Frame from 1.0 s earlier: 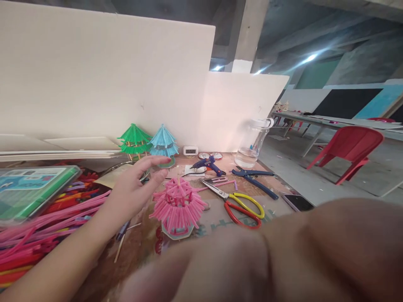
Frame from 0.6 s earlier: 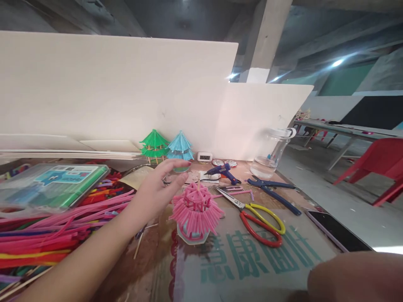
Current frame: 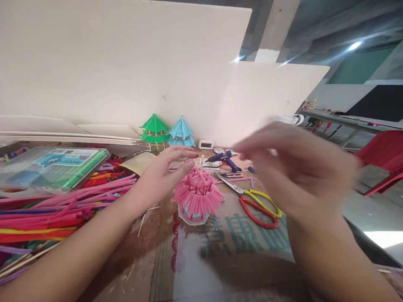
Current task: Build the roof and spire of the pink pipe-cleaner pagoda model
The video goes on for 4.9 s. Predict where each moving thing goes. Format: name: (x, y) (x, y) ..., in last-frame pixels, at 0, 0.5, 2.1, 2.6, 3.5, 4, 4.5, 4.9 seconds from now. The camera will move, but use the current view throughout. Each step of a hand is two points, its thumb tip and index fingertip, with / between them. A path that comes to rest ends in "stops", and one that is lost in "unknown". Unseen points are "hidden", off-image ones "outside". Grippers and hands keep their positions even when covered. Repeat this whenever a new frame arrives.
left hand: (196, 161)/(199, 157) (199, 167)/(204, 164) (195, 165)/(199, 159) (193, 162)/(195, 158) (174, 161)/(180, 157) (183, 160)/(186, 149) (201, 166)/(205, 167) (203, 169)/(205, 168)

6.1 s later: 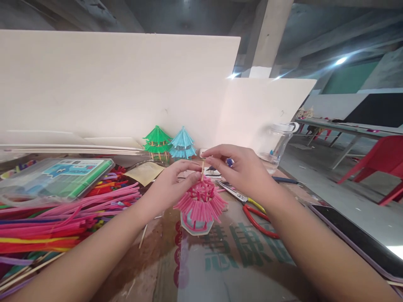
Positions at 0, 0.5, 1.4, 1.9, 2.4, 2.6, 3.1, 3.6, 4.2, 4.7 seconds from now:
left hand: (202, 172)/(204, 172) (200, 170)/(202, 171) (200, 170)/(202, 172) (204, 175)/(205, 176) (204, 192)/(203, 173) (205, 189)/(203, 170) (204, 190)/(202, 176) (205, 185)/(203, 171) stops
right hand: (208, 158)/(200, 161) (209, 158)/(203, 163) (214, 161)/(197, 163) (215, 161)/(199, 160) (220, 155)/(209, 152) (219, 155)/(209, 152) (211, 163)/(198, 162) (216, 157)/(204, 153) (212, 161)/(197, 155) (212, 163)/(197, 158)

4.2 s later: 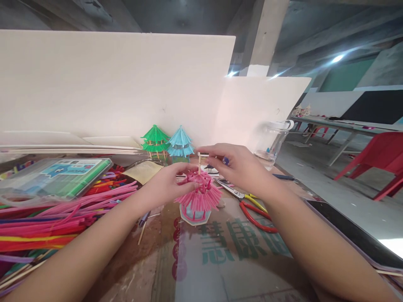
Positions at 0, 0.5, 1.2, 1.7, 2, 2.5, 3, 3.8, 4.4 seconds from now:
right hand: (208, 159)/(193, 153) (208, 160)/(194, 156) (202, 173)/(204, 175) (202, 174)/(204, 177) (204, 166)/(202, 167) (215, 152)/(213, 157) (214, 154)/(213, 158) (212, 155)/(210, 160) (210, 159)/(206, 164)

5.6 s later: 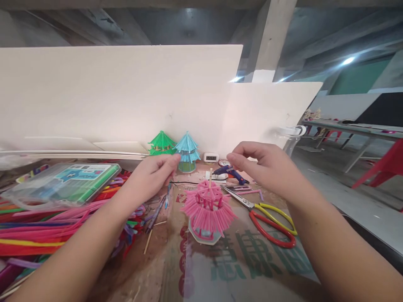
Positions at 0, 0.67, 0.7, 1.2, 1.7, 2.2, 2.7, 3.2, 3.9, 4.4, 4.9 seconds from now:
pink pipe cleaner: hidden hidden hidden hidden hidden (252, 137) (218, 171) (191, 157) (235, 226) (230, 230) (168, 220)
left hand: (181, 157)/(172, 178) (168, 157)/(161, 172) (166, 157)/(159, 173) (146, 166)/(149, 173) (173, 160)/(180, 164) (183, 152)/(189, 154) (214, 165)/(211, 174) (156, 139)/(154, 148) (200, 174)/(192, 181) (204, 165)/(199, 173) (204, 181)/(199, 188)
right hand: (226, 156)/(233, 169) (221, 153)/(227, 165) (221, 151)/(227, 164) (245, 178)/(243, 188) (223, 195)/(221, 197) (253, 144)/(255, 142) (217, 182)/(219, 178) (241, 181)/(236, 193) (241, 182)/(242, 205) (218, 192)/(233, 213) (230, 181)/(228, 183)

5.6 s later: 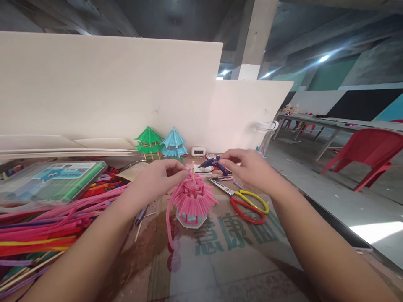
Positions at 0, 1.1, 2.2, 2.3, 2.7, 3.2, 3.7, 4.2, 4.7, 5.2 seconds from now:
blue hot glue gun: (213, 163) (214, 163) (212, 162) (213, 158) (234, 147) (239, 160) (235, 170) (230, 174) (227, 177) (228, 177)
pink pipe cleaner: (169, 206) (155, 206) (156, 209) (157, 209) (143, 207) (150, 203) (155, 199) (154, 200) stops
left hand: (190, 172)/(185, 179) (184, 170)/(184, 172) (184, 174)/(182, 178) (183, 174)/(182, 177) (179, 161)/(178, 168) (193, 178)/(193, 175) (189, 177)/(186, 182) stops
right hand: (220, 161)/(218, 166) (212, 166)/(213, 164) (208, 165)/(209, 162) (209, 162)/(209, 160) (226, 151)/(224, 159) (232, 169)/(223, 176) (231, 180)/(222, 187) (222, 186)/(223, 188) (217, 189)/(229, 189) (216, 188)/(226, 187)

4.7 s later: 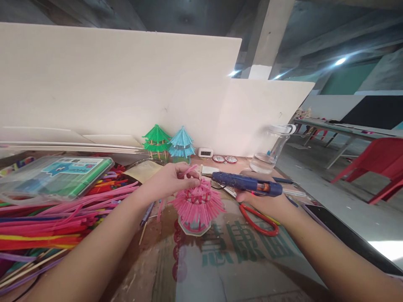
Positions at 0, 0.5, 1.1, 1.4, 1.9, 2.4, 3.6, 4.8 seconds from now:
blue hot glue gun: (244, 183) (245, 183) (244, 183) (244, 182) (243, 180) (244, 181) (250, 175) (244, 180)
right hand: (235, 197)/(244, 196) (233, 195)/(241, 193) (229, 193)/(241, 194) (228, 191)/(241, 191) (229, 188)/(239, 190) (239, 191)/(238, 198) (251, 185)/(237, 192) (239, 192)/(238, 190)

